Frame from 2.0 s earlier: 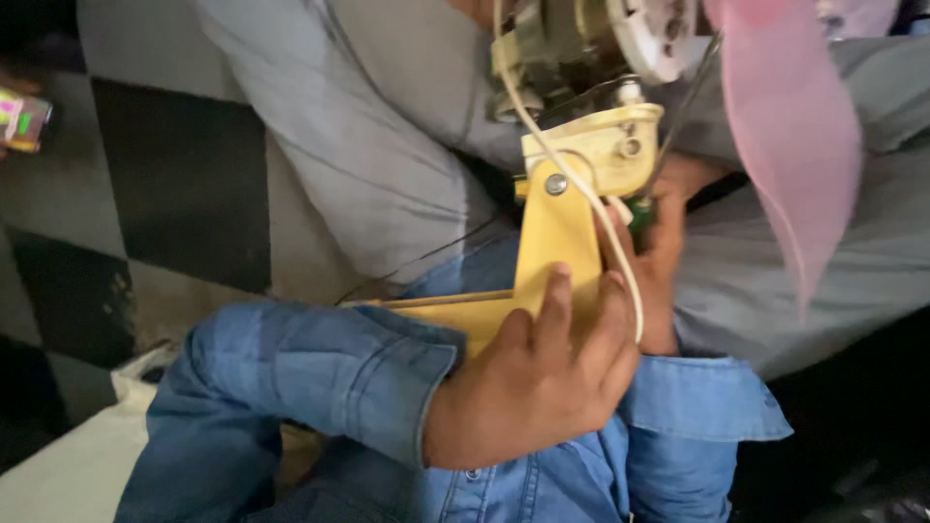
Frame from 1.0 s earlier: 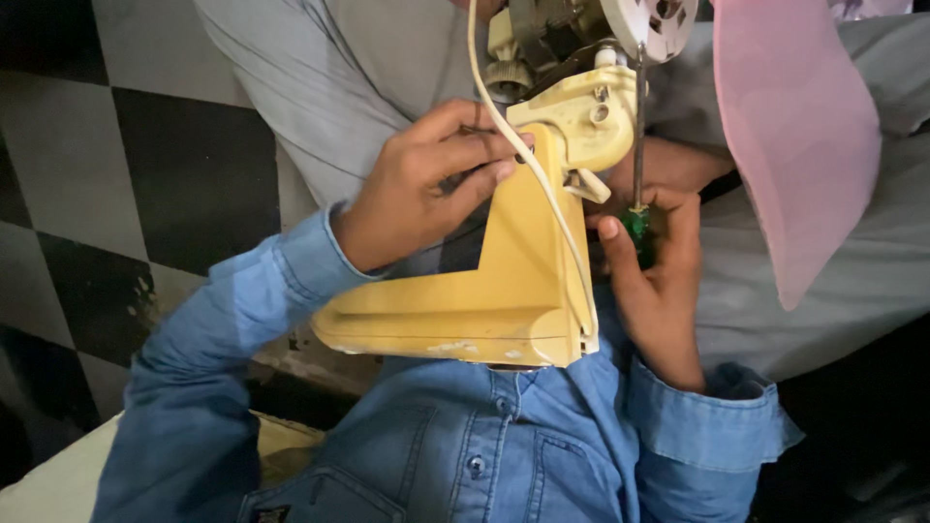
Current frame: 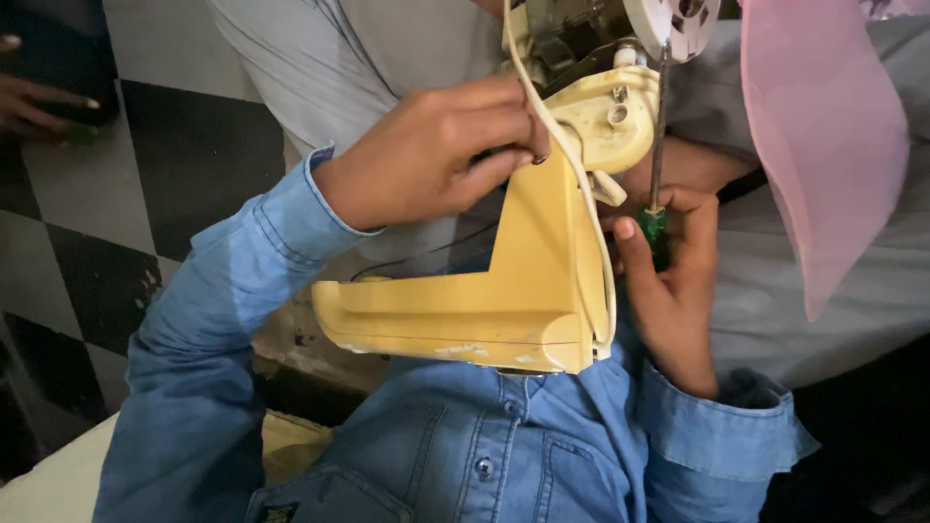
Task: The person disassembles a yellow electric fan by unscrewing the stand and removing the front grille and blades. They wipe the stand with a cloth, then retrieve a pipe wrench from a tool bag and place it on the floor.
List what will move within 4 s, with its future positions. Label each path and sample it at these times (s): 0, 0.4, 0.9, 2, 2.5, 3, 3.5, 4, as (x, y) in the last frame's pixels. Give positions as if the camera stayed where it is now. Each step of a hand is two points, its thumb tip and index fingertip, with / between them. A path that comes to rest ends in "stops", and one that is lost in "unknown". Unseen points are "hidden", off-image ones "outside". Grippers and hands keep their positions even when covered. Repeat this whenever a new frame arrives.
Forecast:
yellow electric fan with pink blades: (543, 200) (523, 186) (429, 84) (416, 41) (421, 45) (440, 70) (450, 46) (516, 57)
green-handled screwdriver: (655, 186) (683, 219) (589, 225) (551, 160) (532, 139) (530, 195) (594, 161) (622, 144)
left hand: (511, 168)/(522, 151) (526, 426)/(525, 223) (262, 232)/(294, 127) (261, 213)/(285, 134) (262, 199)/(292, 129) (279, 215)/(304, 112) (268, 201)/(319, 97) (408, 169)/(177, 47)
right hand: (625, 222)/(653, 204) (660, 253)/(691, 242) (602, 274)/(622, 239) (592, 217)/(572, 163) (556, 144)/(557, 108) (526, 227)/(517, 206) (642, 196)/(646, 186) (646, 196)/(670, 165)

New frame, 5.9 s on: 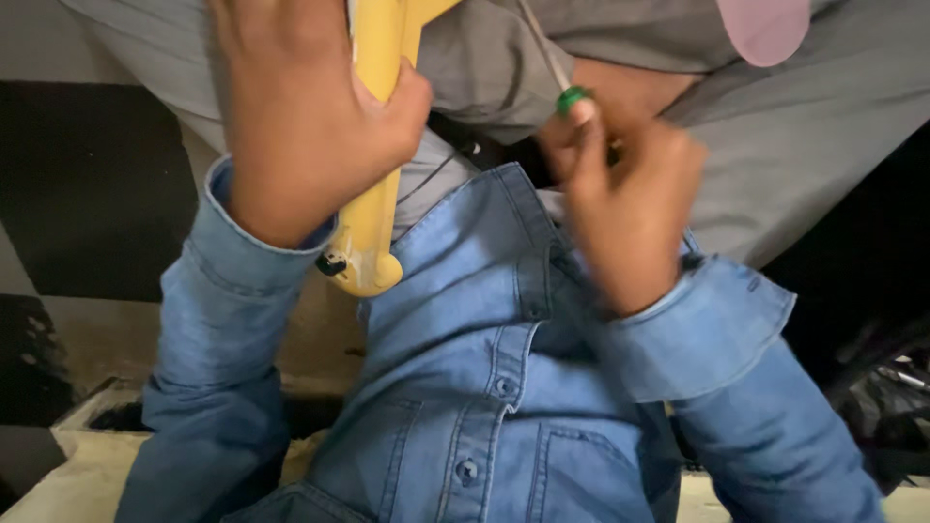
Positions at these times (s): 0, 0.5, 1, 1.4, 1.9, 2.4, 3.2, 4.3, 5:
yellow electric fan with pink blades: (400, 22) (402, 30) (379, 47) (364, 59) (369, 58) (358, 55) hidden (343, 79) (361, 74)
green-handled screwdriver: (564, 84) (628, 47) (597, 70) (589, 86) (583, 73) (533, 90) (533, 108) (519, 129) (552, 122)
right hand: (578, 81)/(581, 89) (683, 89)/(670, 37) (630, 65)/(600, 101) (628, 141)/(635, 115) (631, 107)/(613, 74) (565, 113)/(557, 100) (524, 135)/(533, 119) (542, 129)/(535, 137) (573, 166)/(572, 116)

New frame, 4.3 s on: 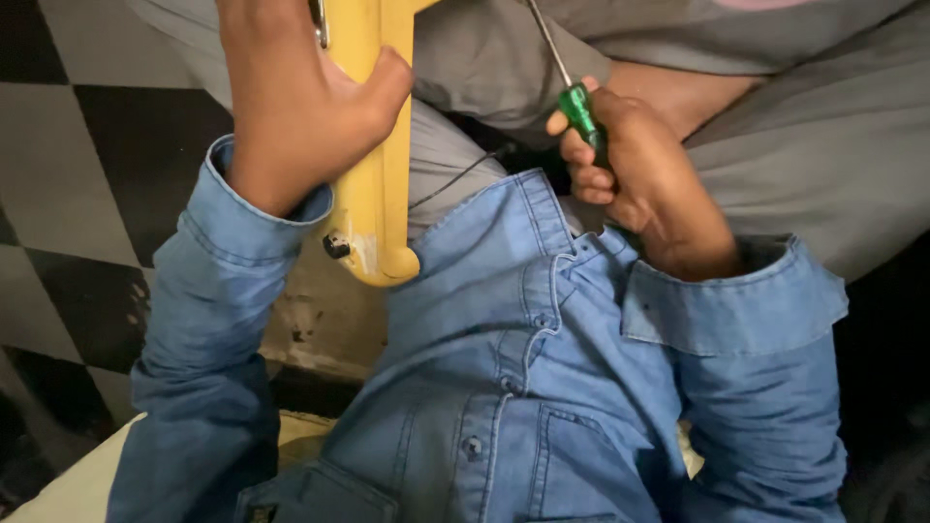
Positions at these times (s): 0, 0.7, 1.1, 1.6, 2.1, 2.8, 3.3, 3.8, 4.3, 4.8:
yellow electric fan with pink blades: (385, 22) (403, 16) (415, 14) (404, 7) outside outside outside outside outside outside
green-handled screwdriver: (568, 84) (605, 73) (626, 72) (630, 56) (621, 73) (621, 91) (617, 88) (617, 77) (640, 84) (641, 79)
left hand: (381, 50)/outside (378, 74)/outside (374, 74)/outside (372, 70)/outside (397, 57)/outside (412, 75)/outside (428, 75)/outside (405, 67)/outside (457, 47)/outside outside
right hand: (593, 83)/(585, 93) (626, 123)/(628, 64) (675, 117)/(664, 63) (677, 121)/(668, 55) (659, 156)/(663, 84) (658, 173)/(670, 95) (629, 140)/(660, 80) (641, 104)/(615, 130) (641, 127)/(676, 109) (629, 109)/(673, 63)

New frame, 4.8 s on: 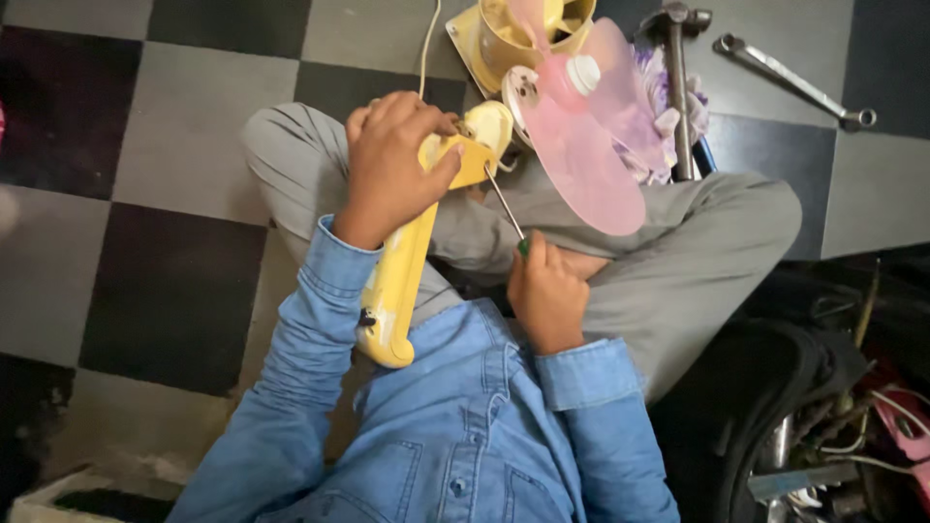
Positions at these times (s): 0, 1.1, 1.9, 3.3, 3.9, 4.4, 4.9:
yellow electric fan with pink blades: (471, 160) (474, 141) (470, 135) (472, 133) (472, 126) (462, 123) (445, 82)
green-handled screwdriver: (519, 234) (530, 251) (557, 155) (530, 147) (550, 147) (542, 129) (530, 153)
left hand: (459, 152)/(446, 132) (408, 142)/(400, 133) (411, 136)/(403, 128) (417, 136)/(410, 130) (417, 135)/(409, 128) (418, 133)/(406, 126) (386, 72)/(371, 61)
right hand: (514, 249)/(533, 228) (525, 264)/(536, 255) (579, 183)/(571, 156) (568, 171)/(555, 154) (579, 163)/(578, 135) (576, 137)/(570, 124) (560, 151)/(555, 177)

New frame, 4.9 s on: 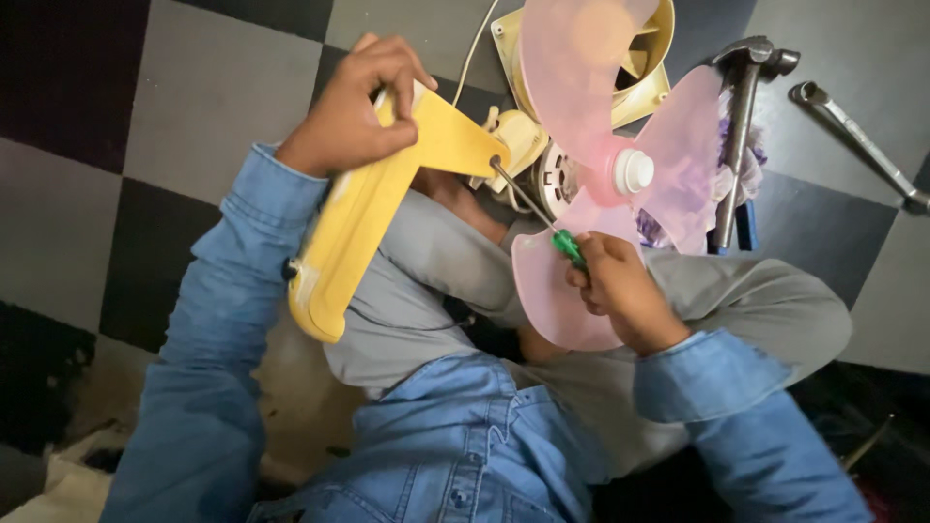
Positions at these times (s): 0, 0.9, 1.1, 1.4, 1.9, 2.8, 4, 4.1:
yellow electric fan with pink blades: (474, 151) (485, 148) (486, 153) (485, 152) (480, 150) (482, 164) (464, 202) (462, 201)
green-handled screwdriver: (551, 227) (554, 182) (558, 188) (550, 189) (549, 189) (548, 218) (525, 223) (520, 222)
left hand: (411, 129)/(396, 117) (418, 127)/(406, 122) (420, 130)/(406, 123) (422, 133)/(409, 126) (417, 130)/(404, 122) (412, 139)/(401, 129) (402, 183)/(392, 177) (405, 179)/(395, 174)
right hand: (582, 234)/(572, 256) (612, 219)/(595, 179) (613, 224)/(595, 184) (603, 228)/(587, 188) (597, 228)/(585, 192) (580, 261)/(583, 224) (555, 250)/(559, 225) (561, 249)/(560, 241)

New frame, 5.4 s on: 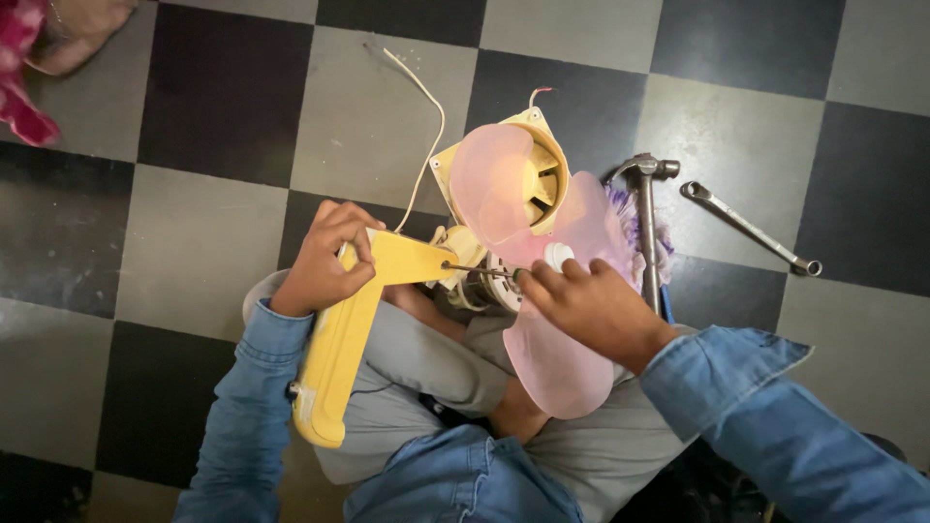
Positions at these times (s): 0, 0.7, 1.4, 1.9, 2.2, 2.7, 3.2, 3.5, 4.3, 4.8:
yellow electric fan with pink blades: (427, 263) (424, 267) (405, 280) (401, 268) (390, 283) (393, 299) (400, 314) (406, 316) (402, 331) (401, 333)
green-handled screwdriver: (504, 272) (499, 293) (461, 286) (429, 274) (424, 288) (462, 309) (476, 320) (473, 313) (467, 325) (466, 338)
left hand: (367, 262)/(361, 258) (363, 267)/(355, 264) (326, 263)/(351, 259) (301, 254)/(339, 253) (289, 271)/(345, 266) (319, 285)/(349, 286) (377, 305)/(405, 302) (380, 307)/(408, 301) (370, 326)/(393, 312) (370, 336)/(389, 319)
right hand: (548, 305)/(526, 278) (522, 309)/(516, 309) (508, 306)/(480, 279) (426, 313)/(401, 295) (456, 323)/(458, 312) (477, 305)/(495, 335) (492, 339)/(500, 322) (514, 330)/(503, 302) (494, 349)/(472, 315) (485, 346)/(493, 348)

